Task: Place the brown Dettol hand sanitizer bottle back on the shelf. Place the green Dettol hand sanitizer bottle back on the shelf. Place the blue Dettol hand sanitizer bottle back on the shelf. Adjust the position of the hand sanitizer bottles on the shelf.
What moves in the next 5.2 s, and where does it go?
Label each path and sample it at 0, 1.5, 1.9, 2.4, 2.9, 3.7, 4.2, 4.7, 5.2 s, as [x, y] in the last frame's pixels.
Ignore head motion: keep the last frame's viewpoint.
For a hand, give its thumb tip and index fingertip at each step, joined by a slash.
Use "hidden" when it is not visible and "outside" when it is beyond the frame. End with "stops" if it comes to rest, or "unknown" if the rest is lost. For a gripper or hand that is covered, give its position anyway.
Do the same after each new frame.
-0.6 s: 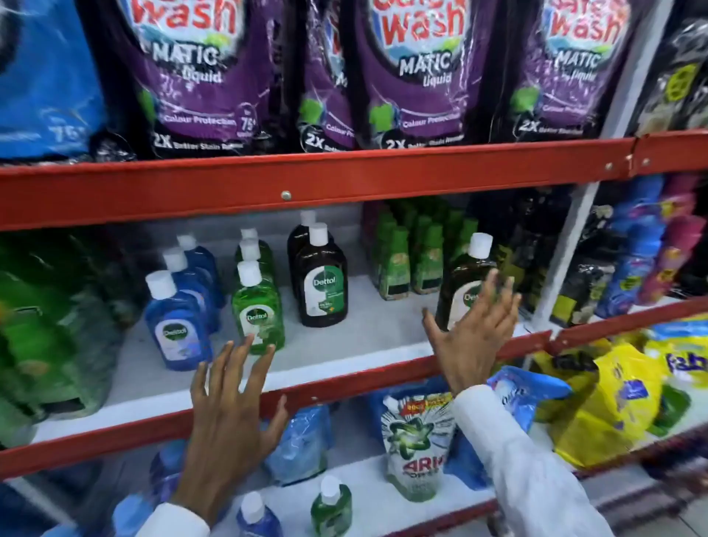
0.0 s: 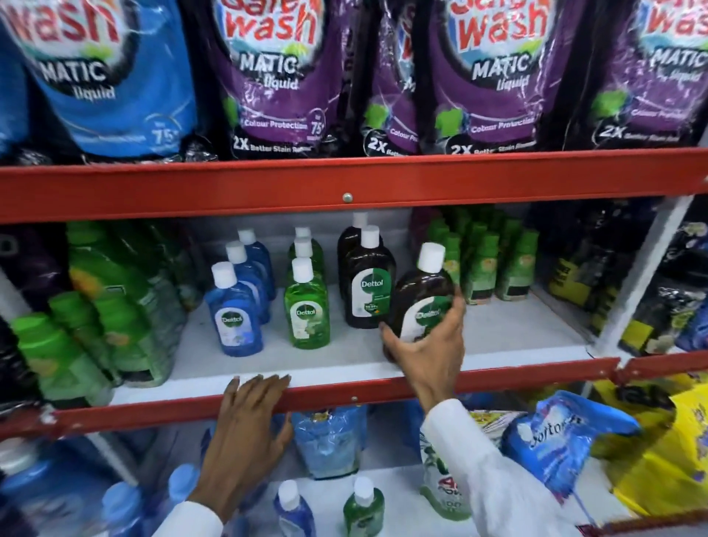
brown Dettol bottle: [420, 304] [381, 311] stops
green Dettol bottle: [364, 510] [311, 410] [297, 332] [302, 333] stops
blue Dettol bottle: [293, 514] [293, 514] [293, 514] [293, 514] [289, 519] [220, 354] [220, 342] [239, 338] [236, 338]
left hand: [287, 421]/[283, 390] [254, 428]/[259, 381] [255, 430]/[258, 381] [255, 427]/[257, 380] [219, 438]/[221, 389] [165, 435]/[188, 382] [211, 374]/[195, 342] [227, 373]/[213, 352] [229, 374]/[213, 352]
right hand: [383, 327]/[454, 288] [310, 415]/[326, 368] [286, 318]/[300, 280] [299, 331]/[312, 275] [280, 527]/[288, 485] [199, 343]/[213, 304] [201, 328]/[213, 292] [244, 365]/[254, 345] [251, 364]/[259, 345]

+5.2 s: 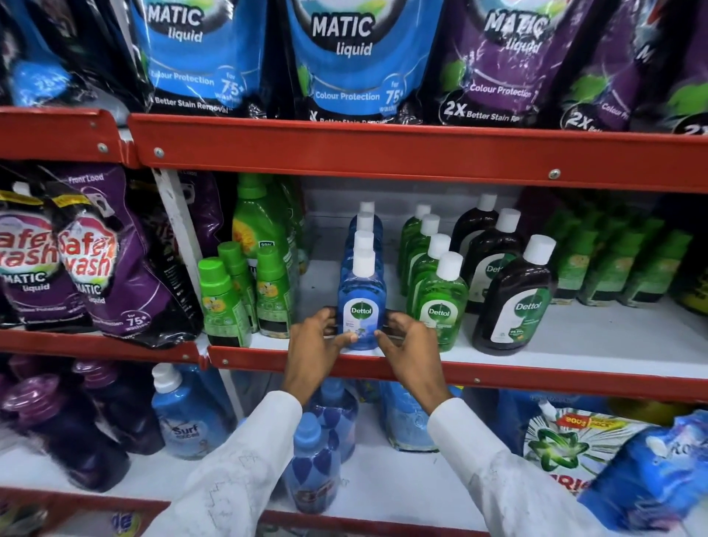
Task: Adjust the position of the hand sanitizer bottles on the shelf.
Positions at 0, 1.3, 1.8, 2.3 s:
left hand: [358, 337]/[341, 315] [423, 337]/[412, 316] [501, 333]/[487, 326] [495, 329]/[480, 319]
right hand: [379, 331]/[384, 315] [476, 342]/[474, 328] [538, 334]/[532, 316] [532, 336]/[533, 321]

